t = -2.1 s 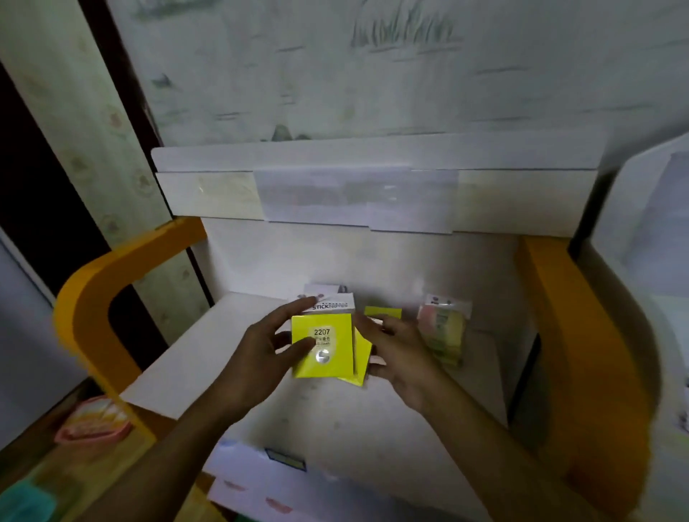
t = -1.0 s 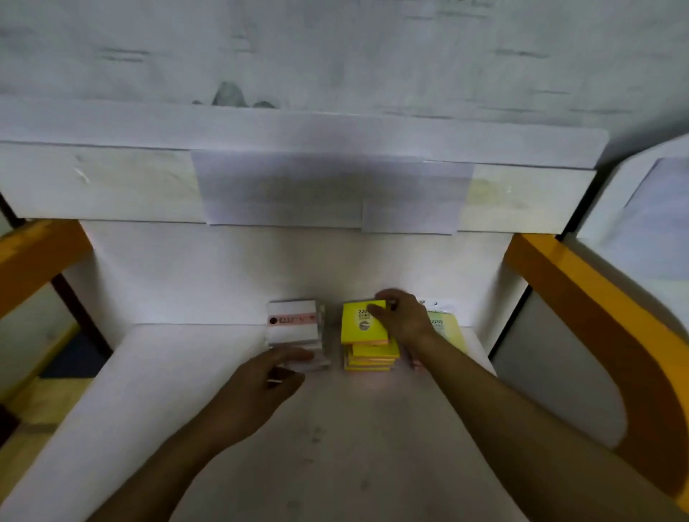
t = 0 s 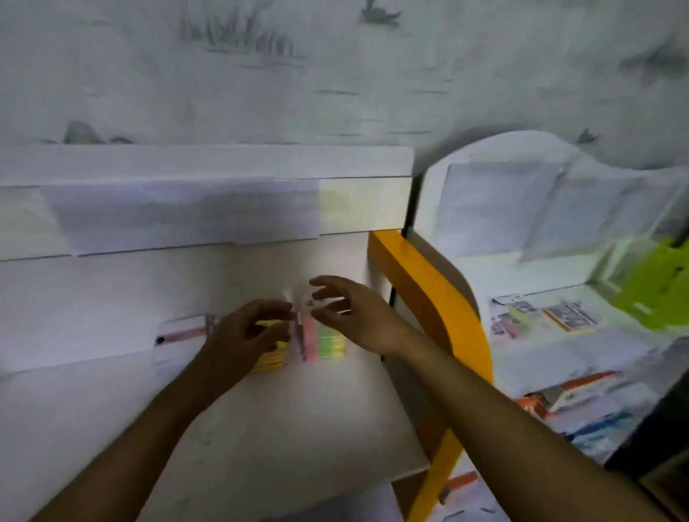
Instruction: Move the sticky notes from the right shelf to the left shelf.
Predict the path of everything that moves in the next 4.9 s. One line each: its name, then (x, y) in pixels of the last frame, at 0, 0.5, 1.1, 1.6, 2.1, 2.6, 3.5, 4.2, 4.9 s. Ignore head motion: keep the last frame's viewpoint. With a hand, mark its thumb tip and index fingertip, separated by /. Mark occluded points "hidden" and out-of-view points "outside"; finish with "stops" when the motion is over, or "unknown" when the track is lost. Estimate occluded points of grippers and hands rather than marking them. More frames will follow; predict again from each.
yellow sticky note pack: (571, 315) (571, 315) (571, 315) (571, 315) (565, 316) (577, 293) (549, 235) (363, 335) (267, 320)
pastel striped sticky note pack: hidden hidden hidden (540, 301) (538, 312) (529, 283) (533, 252) (286, 405) (173, 373)
left hand: (297, 324)/(292, 307) (567, 336)/(571, 315) (583, 312)/(593, 302) (552, 308)/(541, 297) (549, 319)/(528, 304) (524, 282)/(516, 277) (536, 239)/(527, 236) (272, 390)/(278, 372) (169, 367)/(163, 351)
right hand: (312, 313)/(309, 281) (583, 321)/(569, 293) (610, 302)/(600, 286) (580, 316)/(567, 299) (575, 329)/(555, 307) (582, 288)/(581, 287) (556, 233)/(544, 220) (367, 322)/(371, 310) (270, 313)/(269, 310)

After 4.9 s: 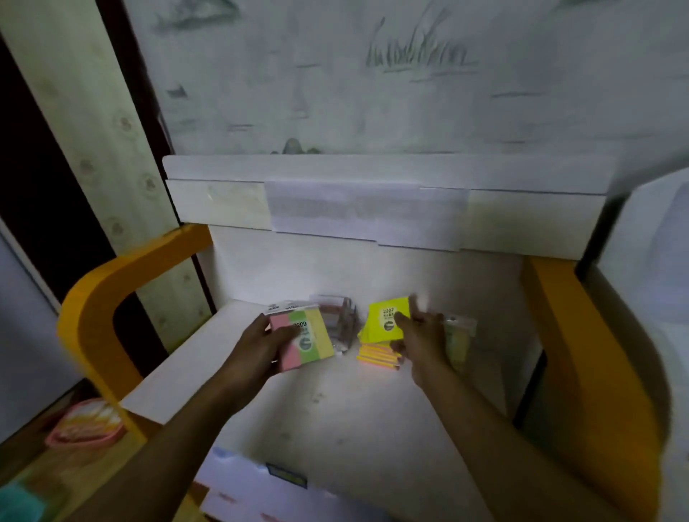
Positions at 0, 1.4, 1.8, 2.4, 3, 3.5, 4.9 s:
pastel striped sticky note pack: (300, 336) (425, 327) (452, 340) stops
left hand: (297, 330)/(298, 316) (384, 328)/(393, 310) (368, 325)/(379, 315) (429, 298)/(437, 289) outside outside outside
right hand: (392, 315)/(392, 312) (437, 315)/(445, 301) (468, 323)/(478, 320) (449, 299)/(453, 281) outside outside outside

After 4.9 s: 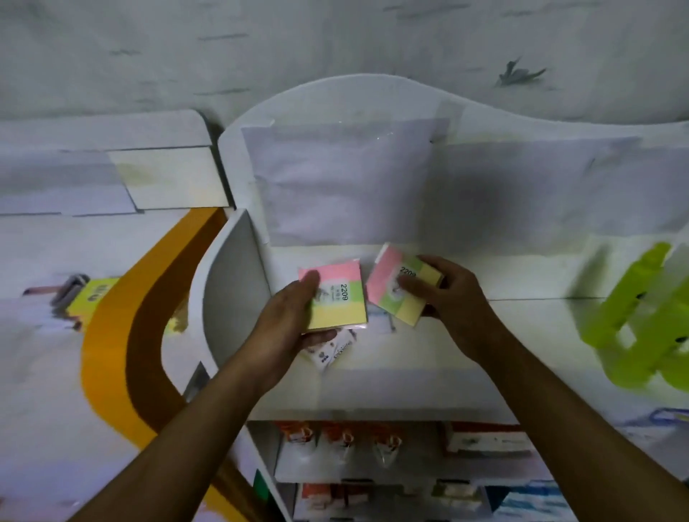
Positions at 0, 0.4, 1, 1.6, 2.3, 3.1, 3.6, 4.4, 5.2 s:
pastel striped sticky note pack: (403, 284) (258, 247) outside outside outside outside (23, 331) (161, 298) (146, 298)
pastel striped sticky note pack: (333, 295) (161, 255) outside outside outside outside (21, 309) (163, 287) (148, 285)
left hand: (316, 275)/(333, 285) (152, 253)/(160, 233) outside outside outside outside (20, 310)/(41, 276) (58, 325)/(64, 314) (144, 306)/(142, 276)
right hand: (400, 279)/(407, 259) (259, 235)/(257, 217) outside outside outside outside (37, 304)/(43, 284) (173, 280)/(174, 279) (140, 289)/(165, 282)

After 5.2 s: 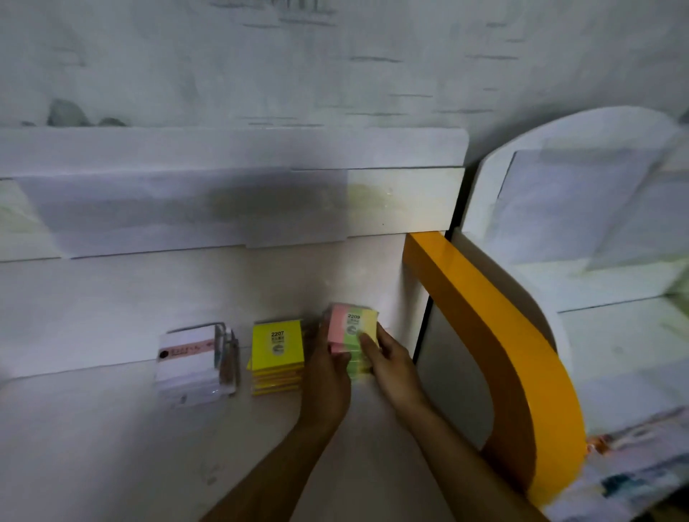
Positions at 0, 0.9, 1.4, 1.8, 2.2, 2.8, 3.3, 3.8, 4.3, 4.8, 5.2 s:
yellow sticky note pack: hidden hidden hidden (579, 374) (579, 374) (547, 363) (546, 359) (592, 341) (674, 264) (390, 356) (211, 445)
white sticky note pack: hidden hidden (543, 331) (543, 331) (543, 331) (545, 330) (551, 331) (618, 314) outside (524, 320) (344, 410)
left hand: (343, 352)/(329, 316) (357, 362)/(336, 316) (447, 302)/(463, 284) outside (612, 392)/(621, 378) (565, 375)/(531, 349) (562, 375)/(537, 356) (561, 318)/(568, 321) (680, 260)/(653, 229) (391, 349)/(379, 313) (206, 434)/(178, 404)
right hand: (359, 332)/(359, 320) (370, 328)/(374, 305) (480, 305)/(464, 272) outside (652, 365)/(640, 354) (546, 330)/(553, 321) (554, 342)/(557, 317) (616, 322)/(609, 306) outside (518, 319)/(527, 254) (340, 409)/(346, 343)

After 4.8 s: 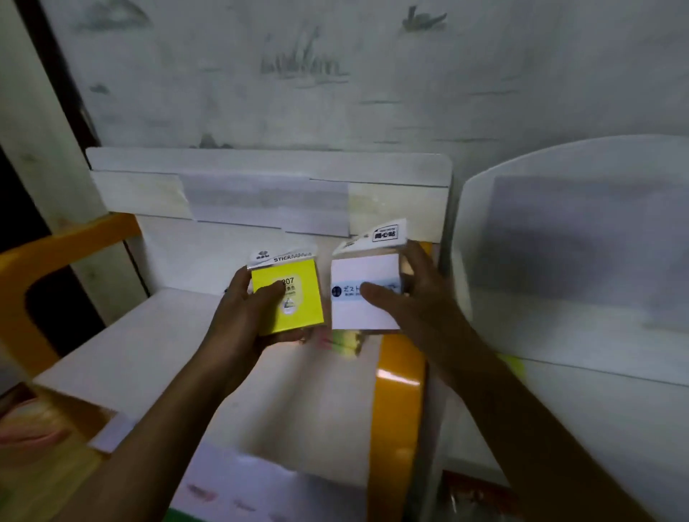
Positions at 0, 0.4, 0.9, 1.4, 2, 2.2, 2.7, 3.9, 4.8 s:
yellow sticky note pack: (286, 293) (213, 330) (181, 310) (187, 300) (199, 283) (228, 286) (287, 298) stops
white sticky note pack: (366, 288) (280, 336) (242, 306) (237, 287) stops
left hand: (282, 285)/(284, 263) (208, 321)/(203, 302) (169, 303)/(172, 289) (177, 290)/(185, 279) (192, 277)/(194, 261) (217, 278)/(226, 261) (228, 289)/(240, 277) (394, 302)/(406, 284) (570, 413)/(556, 381)
right hand: (361, 286)/(379, 242) (275, 332)/(299, 297) (245, 300)/(255, 282) (245, 280)/(253, 270) (220, 273)/(227, 274) (236, 279)/(245, 269) (295, 291)/(310, 278) (421, 312)/(425, 283) (593, 404)/(580, 390)

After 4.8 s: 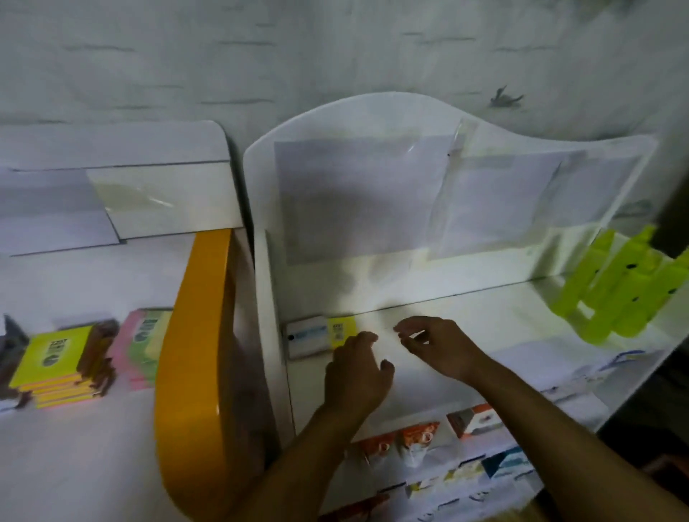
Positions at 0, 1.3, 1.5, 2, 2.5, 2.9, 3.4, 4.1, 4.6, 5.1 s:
yellow sticky note pack: (342, 330) (392, 319) (408, 291) (377, 218) outside outside outside outside stops
white sticky note pack: (307, 337) (349, 317) (368, 294) (292, 242) outside outside outside outside outside outside
left hand: (389, 355)/(377, 330) (343, 329)/(339, 315) (367, 298)/(364, 299) (293, 241)/(298, 220) outside outside outside outside outside outside
right hand: (403, 341)/(394, 332) (381, 343)/(384, 299) (400, 313)/(398, 284) (352, 239)/(345, 209) (6, 344)/(2, 295) outside (37, 337)/(43, 317) outside outside outside

